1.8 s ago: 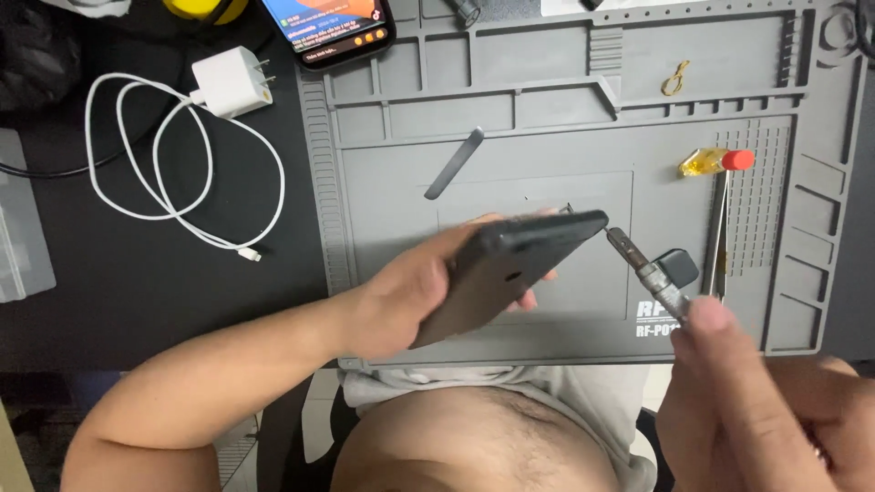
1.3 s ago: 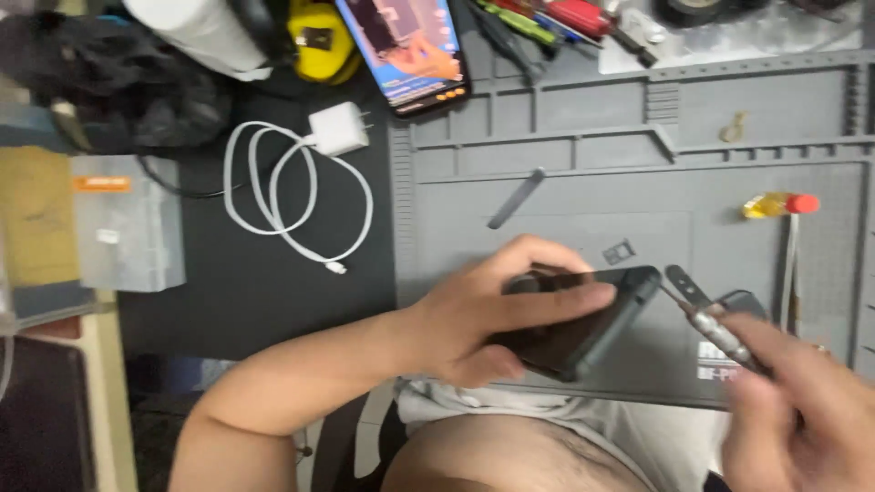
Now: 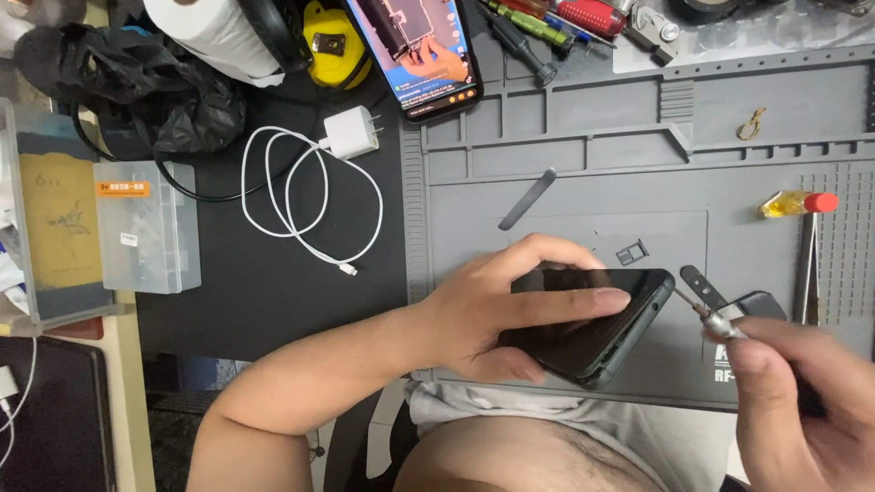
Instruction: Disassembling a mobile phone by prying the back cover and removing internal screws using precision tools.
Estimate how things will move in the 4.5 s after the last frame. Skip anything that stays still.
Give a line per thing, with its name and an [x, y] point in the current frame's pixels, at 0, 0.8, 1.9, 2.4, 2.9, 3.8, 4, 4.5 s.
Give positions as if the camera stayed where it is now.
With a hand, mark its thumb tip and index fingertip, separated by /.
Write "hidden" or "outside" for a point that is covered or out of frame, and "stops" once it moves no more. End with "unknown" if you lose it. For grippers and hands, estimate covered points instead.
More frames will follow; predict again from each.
smartphone body: [585, 321] [580, 296] [599, 259] [554, 221] [546, 217] [536, 215] [535, 218] [540, 226]
black phone back cover: [623, 335] [629, 301] [648, 258] [604, 240] [597, 240] [577, 237] [573, 230] [579, 236]
silver precision screwdriver: [745, 344] [739, 327] [744, 301] hidden hidden [653, 244] [669, 292] [580, 334]
left hand: [530, 372]/[611, 300] [533, 340]/[611, 275] [565, 300]/[606, 224] [550, 257]/[581, 200] [539, 245]/[575, 201] [545, 287]/[556, 205] [557, 305]/[545, 165] [551, 331]/[537, 174]
right hand: [735, 339]/[717, 337] [705, 336]/[738, 301] [698, 306]/[705, 283] [693, 309]/[670, 239] [677, 313]/[649, 243] [640, 245]/[636, 237] [615, 294]/[622, 279] [542, 330]/[559, 333]

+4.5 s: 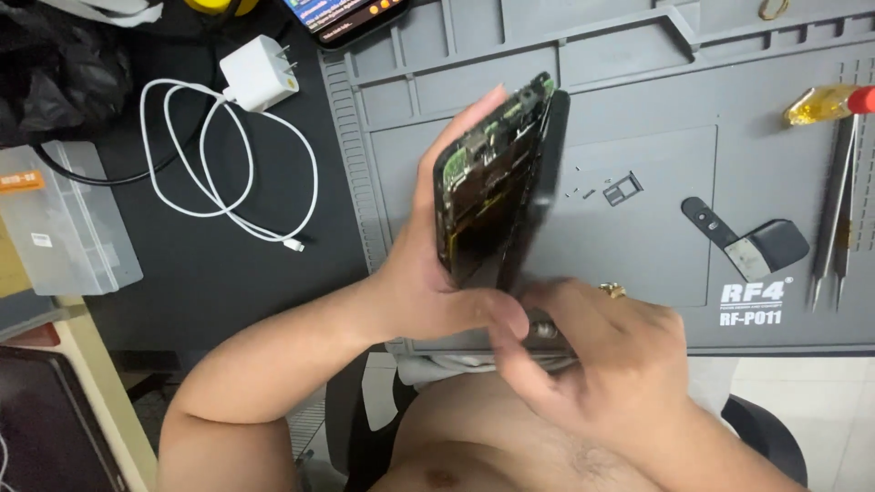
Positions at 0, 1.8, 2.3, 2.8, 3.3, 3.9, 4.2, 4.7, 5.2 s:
smartphone body: [485, 189] [583, 220] [511, 163] [476, 145] [461, 140] [544, 224] [512, 195] [491, 258] [524, 265]
black phone back cover: [539, 198] hidden hidden outside outside outside outside outside hidden
silver precision screwdriver: [547, 332] hidden hidden hidden outside [801, 215] [801, 215] [864, 183] [843, 381]
left hand: [509, 332]/[478, 111] [546, 285]/[593, 185] [499, 221]/[564, 189] [500, 196]/[536, 146] [489, 183]/[517, 147] [512, 280]/[554, 206] [471, 244]/[517, 159] [500, 283]/[532, 224] [520, 261]/[491, 235]

